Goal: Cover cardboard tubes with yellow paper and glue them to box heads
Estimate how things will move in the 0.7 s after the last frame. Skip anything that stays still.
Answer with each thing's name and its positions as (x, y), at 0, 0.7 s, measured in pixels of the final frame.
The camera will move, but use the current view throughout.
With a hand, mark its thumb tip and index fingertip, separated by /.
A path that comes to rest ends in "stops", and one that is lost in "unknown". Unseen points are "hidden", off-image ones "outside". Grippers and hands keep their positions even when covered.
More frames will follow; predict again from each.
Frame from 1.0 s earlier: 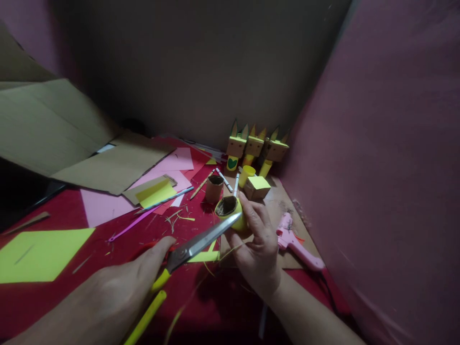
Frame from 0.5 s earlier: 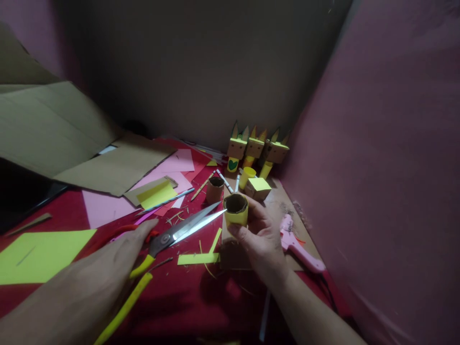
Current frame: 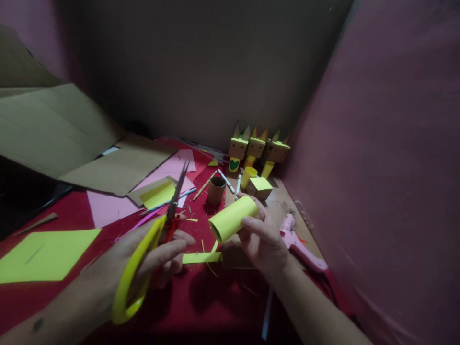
scissors with red and yellow handles: (169, 218) (203, 211)
yellow paper-covered cardboard tube: (234, 218) (214, 240)
left hand: (193, 243)/(188, 244) (208, 236)/(205, 203)
right hand: (243, 220)/(243, 197) (218, 254)/(211, 226)

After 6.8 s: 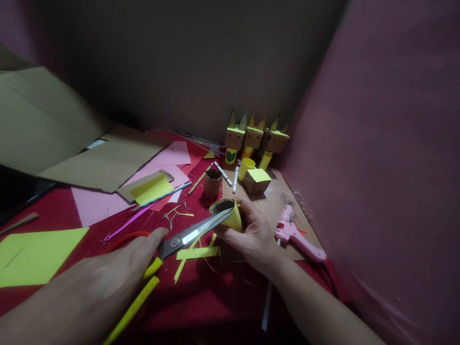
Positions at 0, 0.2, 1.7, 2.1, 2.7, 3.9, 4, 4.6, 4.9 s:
scissors with red and yellow handles: (167, 248) (170, 247) hidden hidden hidden (132, 206) stops
yellow paper-covered cardboard tube: (227, 217) (228, 215) (233, 212) (238, 207) (239, 205) (238, 209) stops
right hand: (217, 231)/(220, 207) (217, 230)/(221, 207) (230, 221)/(231, 196) (221, 218)/(228, 198) (236, 215)/(237, 195) (230, 223)/(232, 189) (231, 225)/(232, 188) (250, 184)/(255, 175) (257, 178)/(262, 164)

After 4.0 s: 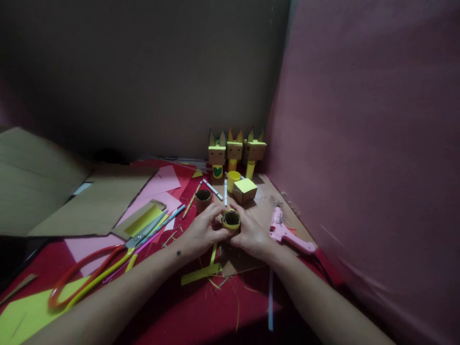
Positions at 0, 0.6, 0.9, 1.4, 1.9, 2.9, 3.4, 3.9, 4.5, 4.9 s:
yellow paper-covered cardboard tube: (231, 222) (232, 225) (233, 223) (233, 225) (232, 225) (234, 231) stops
cardboard box head with yellow top, no ears: (245, 191) (242, 189) (246, 190) (233, 205) stops
left hand: (232, 230)/(234, 218) (235, 241)/(237, 226) (235, 240)/(236, 223) (236, 238)/(234, 224) (238, 237)/(238, 220) (234, 231)/(222, 188) (239, 222)/(233, 194) (239, 227)/(233, 197) (241, 226)/(223, 186) (236, 222)/(221, 188)
right hand: (227, 240)/(222, 205) (239, 195)/(243, 186) (241, 193)/(244, 178) (230, 217)/(234, 190) (229, 222)/(236, 188) (239, 236)/(240, 196) (230, 239)/(227, 221) (231, 239)/(228, 223) (230, 238)/(226, 220) (231, 240)/(227, 216)

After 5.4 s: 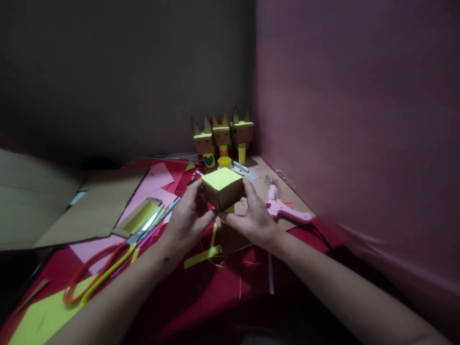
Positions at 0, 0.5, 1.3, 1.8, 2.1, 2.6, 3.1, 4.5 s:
left hand: (217, 207)/(212, 183) (213, 206)/(212, 184) (221, 203)/(210, 178) (224, 204)/(213, 180) (225, 204)/(215, 179) (229, 209)/(215, 179) (228, 210)/(218, 182) (205, 195)/(200, 178)
right hand: (221, 213)/(227, 177) (231, 206)/(227, 167) (223, 222)/(214, 180) (220, 224)/(214, 206) (220, 224)/(215, 208) (221, 225)/(215, 208) (224, 223)/(216, 208) (222, 227)/(219, 210)

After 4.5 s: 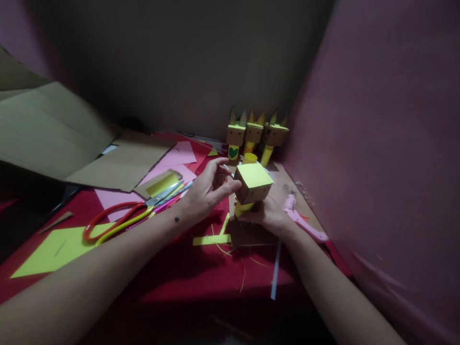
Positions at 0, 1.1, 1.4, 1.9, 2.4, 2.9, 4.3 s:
yellow paper-covered cardboard tube: (244, 208) (249, 202) (271, 213) (286, 218) (274, 210) (269, 209) (257, 207)
cardboard box head with yellow top, no ears: (253, 183) (229, 159) (233, 167) (259, 187) (263, 187) stops
left hand: (239, 180)/(233, 164) (234, 171)/(218, 149) (239, 180)/(222, 156) (258, 199)/(253, 171) (272, 223)/(276, 221) (258, 216)/(261, 221) (275, 213)/(276, 199)
right hand: (237, 217)/(237, 201) (236, 217)/(236, 199) (255, 226)/(256, 197) (271, 226)/(272, 201) (261, 223)/(263, 198) (259, 216)/(262, 196) (240, 235)/(238, 229)

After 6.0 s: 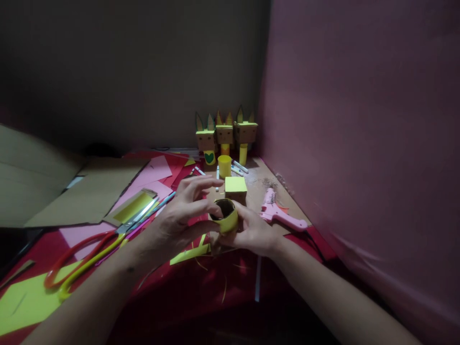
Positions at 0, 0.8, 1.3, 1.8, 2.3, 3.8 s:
yellow paper-covered cardboard tube: (225, 217) (219, 213) (221, 213) (222, 212) (221, 210) (233, 209)
left hand: (219, 223)/(220, 221) (208, 215)/(212, 215) (216, 216)/(224, 210) (218, 220)/(219, 193) (223, 220)/(222, 215) (211, 202)/(212, 197)
right hand: (216, 242)/(214, 215) (222, 232)/(215, 202) (249, 192)/(245, 195) (236, 208)/(234, 208) (231, 223)/(218, 201) (237, 203)/(237, 196)

